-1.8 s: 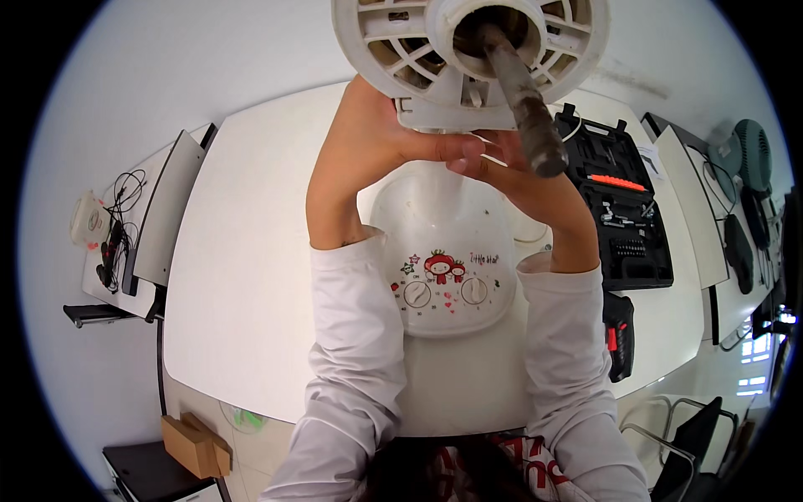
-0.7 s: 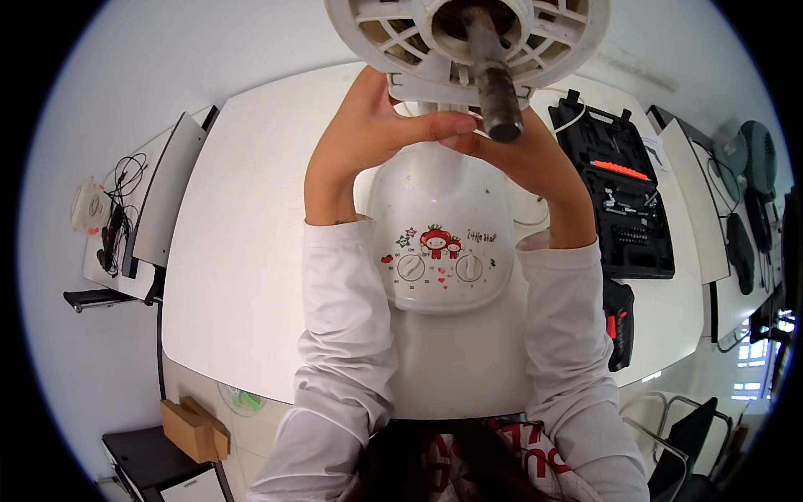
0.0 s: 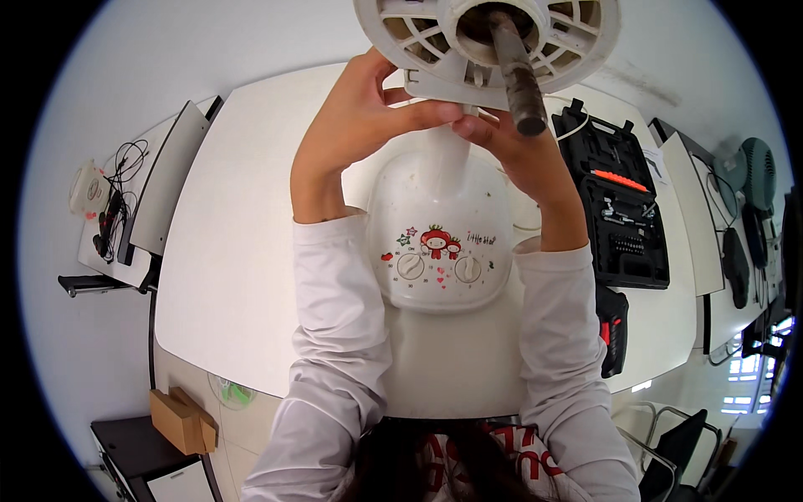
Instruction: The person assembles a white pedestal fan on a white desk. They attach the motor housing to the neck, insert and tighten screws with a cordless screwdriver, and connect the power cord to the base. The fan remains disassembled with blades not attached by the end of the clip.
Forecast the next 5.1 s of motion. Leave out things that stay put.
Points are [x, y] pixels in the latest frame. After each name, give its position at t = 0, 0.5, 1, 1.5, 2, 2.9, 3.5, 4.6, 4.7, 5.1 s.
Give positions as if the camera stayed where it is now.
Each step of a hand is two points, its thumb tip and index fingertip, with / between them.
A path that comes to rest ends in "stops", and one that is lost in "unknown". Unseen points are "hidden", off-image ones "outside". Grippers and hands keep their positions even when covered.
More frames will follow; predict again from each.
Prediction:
white pedestal fan without blades: [462, 78] [465, 78] [471, 92] [490, 78] [489, 42] [476, 23] [482, 21] [477, 17] [475, 19] [474, 26]
left hand: [462, 120]/[447, 50] [461, 122]/[458, 63] [468, 133]/[458, 57] [486, 114]/[466, 56] [488, 85]/[424, 24] [495, 95]/[382, 1] [515, 106]/outside [510, 112]/outside [508, 112]/outside [499, 112]/outside
right hand: [456, 122]/[463, 74] [454, 128]/[459, 83] [449, 145]/[447, 109] [474, 127]/[470, 100] [571, 93]/[606, 38] [626, 42]/[612, 97] [610, 56]/[608, 71] [610, 86]/[628, 63] [606, 81]/[622, 68] [584, 75]/[614, 70]

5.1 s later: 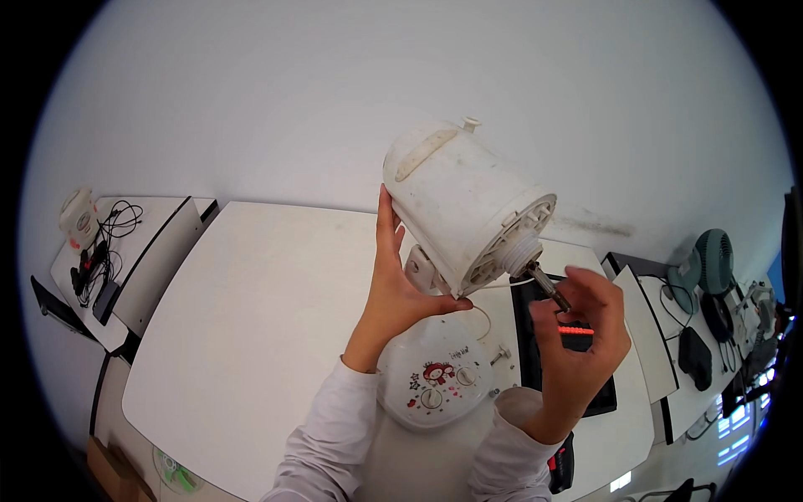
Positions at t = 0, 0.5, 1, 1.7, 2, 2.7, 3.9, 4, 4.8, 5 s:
white pedestal fan without blades: [462, 236] [469, 239] [469, 243] [469, 242] [485, 245] [479, 243] [465, 243] [465, 243] [450, 240] [450, 241]
left hand: [471, 309]/[384, 185] [464, 303]/[386, 192] [456, 300]/[386, 194] [457, 300]/[394, 195] unknown
right hand: [537, 295]/[560, 290] [540, 292]/[554, 308] [537, 290]/[551, 309] [532, 296]/[552, 298] [532, 296]/[552, 294] [530, 302]/[543, 306] [529, 308]/[552, 295] [530, 310]/[552, 298] [501, 323]/[502, 302] [474, 348]/[469, 314]

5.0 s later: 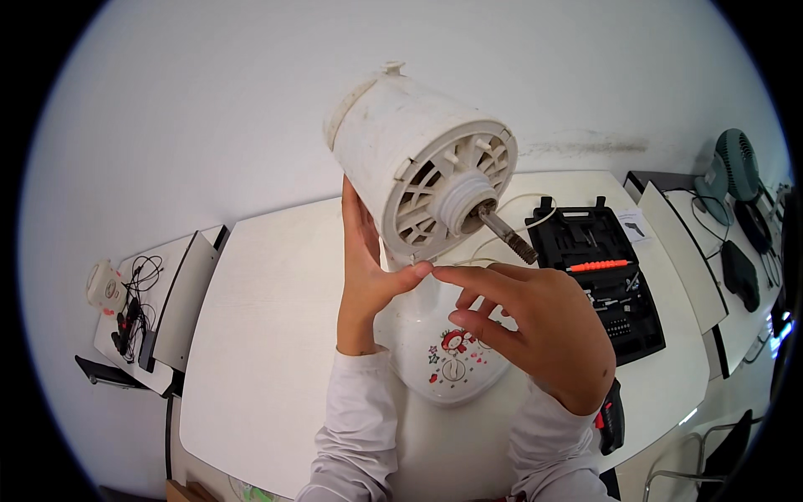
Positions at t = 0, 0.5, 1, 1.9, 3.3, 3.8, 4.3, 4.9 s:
white pedestal fan without blades: [423, 201] [423, 201] [426, 199] [421, 202] [414, 199] [428, 199] [422, 211] [390, 213]
black and red cordless screwdriver: [612, 415] [612, 415] [612, 415] [612, 415] [612, 415] [612, 415] [599, 391] [631, 386]
short silver screwdriver bit: hidden hidden hidden hidden hidden [575, 381] [542, 380] [589, 366]
left hand: [433, 264]/[362, 171] [433, 265]/[358, 174] [429, 271]/[354, 179] [434, 264]/[357, 173] [405, 237]/[377, 195] [390, 240]/[376, 173] [408, 252]/[386, 176] [357, 265]/[344, 192]
right hand: [464, 313]/[453, 275] [468, 309]/[458, 266] [453, 367]/[450, 267] [449, 367]/[438, 259] [447, 372]/[445, 271] [573, 457]/[574, 412] [599, 435]/[628, 405] [631, 423]/[631, 409]

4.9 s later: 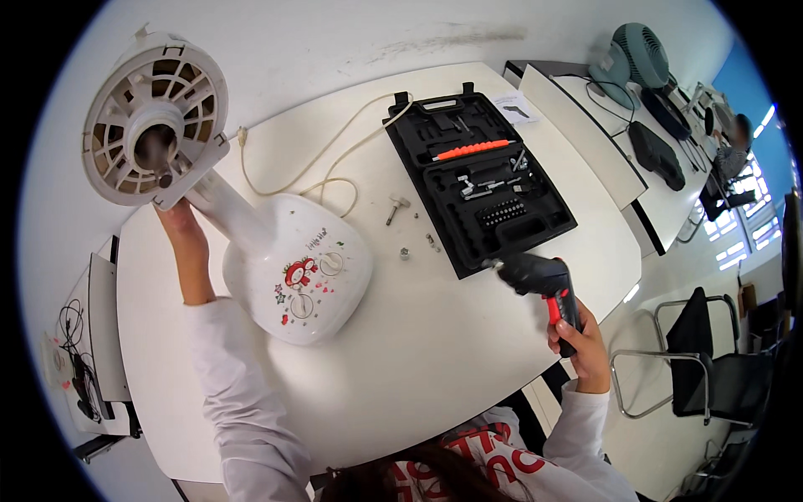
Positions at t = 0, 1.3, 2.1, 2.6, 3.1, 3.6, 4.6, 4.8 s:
black and red cordless screwdriver: [545, 279] [521, 295] [559, 250] [578, 248] [580, 248] [575, 246] [546, 233] [514, 239]
short silver screwdriver bit: [487, 264] [444, 290] [418, 248] hidden hidden hidden hidden hidden
long silver screwdriver bit: hidden [480, 195] [480, 195] [480, 195] [480, 195] [446, 207] [179, 312] [172, 332]
left hand: [171, 222]/[166, 153] [435, 297]/[441, 284] [413, 252]/[413, 246] [452, 200]/[447, 198] [458, 198]/[455, 194] [476, 189]/[473, 188] [232, 309]/[212, 286] [227, 324]/[198, 308]
right hand: [556, 322]/[554, 304] [558, 321]/[521, 291] [584, 280]/[560, 259] [592, 271]/[576, 257] [593, 272]/[576, 258] [590, 269]/[576, 262] [574, 290]/[553, 271] [543, 300]/[519, 284]

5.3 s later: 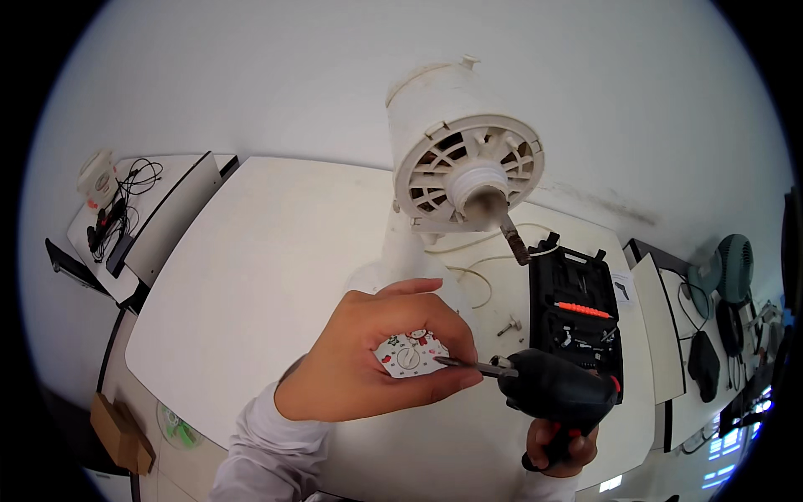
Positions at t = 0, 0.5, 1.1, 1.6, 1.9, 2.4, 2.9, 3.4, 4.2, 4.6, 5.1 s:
black and red cordless screwdriver: [565, 392] [559, 390] [581, 350] [579, 345] [568, 343] [566, 346] [565, 348] [563, 374] [540, 399] [549, 400] [638, 393]
long silver screwdriver bit: [474, 366] [448, 303] [391, 324] [397, 314] [401, 307] [408, 295] [413, 308] [468, 305] [515, 343] [513, 353] [644, 320]
left hand: [460, 383]/[459, 363] [416, 316]/[448, 245] [364, 329]/[399, 233] [383, 320]/[402, 220] [408, 326]/[410, 211] [378, 340]/[390, 215] [379, 335]/[397, 302] [428, 327]/[449, 310] [473, 345]/[487, 340] [481, 361]/[496, 354] [488, 359]/[513, 340]
right hand: [570, 443]/[548, 400] [577, 438]/[563, 387] [601, 398]/[570, 372] [596, 384]/[572, 366] [585, 379]/[566, 365] [583, 381]/[561, 364] [586, 382]/[561, 364] [582, 404]/[552, 378] [559, 432]/[549, 386] [565, 434]/[553, 388] [632, 431]/[641, 393]

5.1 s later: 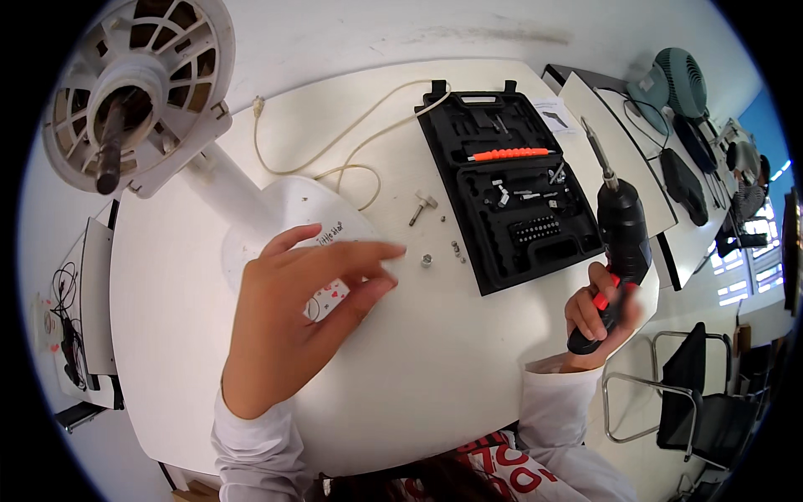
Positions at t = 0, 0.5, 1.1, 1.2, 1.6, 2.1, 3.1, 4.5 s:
black and red cordless screwdriver: [624, 245] [554, 281] [614, 269] [615, 270] [615, 269] [612, 268] [578, 301] [572, 313]
long silver screwdriver bit: [595, 147] [479, 256] hidden hidden hidden [528, 201] stops
dark screwdriver bit: hidden hidden hidden hidden hidden [485, 202] [522, 249] [511, 287]
left hand: [368, 288]/[387, 248] [462, 264]/[467, 258] [520, 204]/[518, 198] [519, 199]/[517, 192] [508, 193]/[507, 188] [472, 197]/[475, 193] [515, 259]/[522, 245] [497, 294]/[509, 283]
right hand: [634, 299]/[627, 242] [585, 321]/[559, 273] [624, 299]/[610, 278] [624, 299]/[610, 281] [624, 300]/[610, 284] [622, 301]/[608, 282] [605, 334]/[577, 295] [600, 347]/[579, 301]

